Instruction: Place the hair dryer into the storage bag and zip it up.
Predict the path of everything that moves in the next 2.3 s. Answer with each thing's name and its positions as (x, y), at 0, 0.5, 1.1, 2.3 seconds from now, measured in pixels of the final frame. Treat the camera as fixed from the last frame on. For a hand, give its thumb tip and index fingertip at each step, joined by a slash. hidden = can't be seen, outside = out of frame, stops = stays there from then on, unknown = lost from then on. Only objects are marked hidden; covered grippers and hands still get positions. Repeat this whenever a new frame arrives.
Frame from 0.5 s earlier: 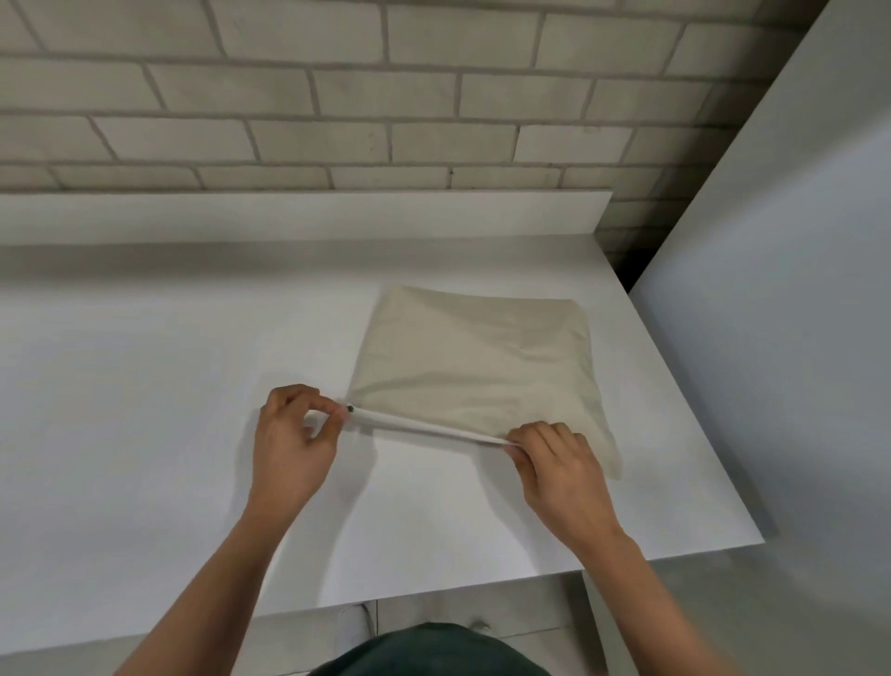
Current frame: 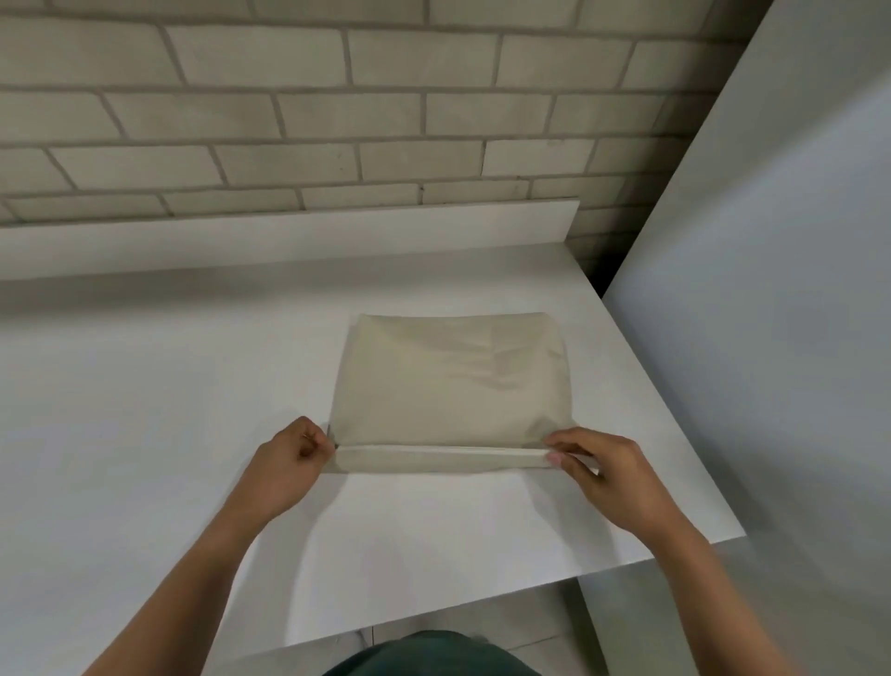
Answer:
beige zippered storage bag: (452, 392) (459, 388) (470, 376) (484, 265)
left hand: (326, 444)/(326, 452) (401, 468)/(373, 379) (400, 393)/(398, 354) (440, 296)/(421, 264)
right hand: (552, 463)/(547, 447) (539, 432)/(563, 382) (532, 419)/(572, 354) (535, 291)/(549, 237)

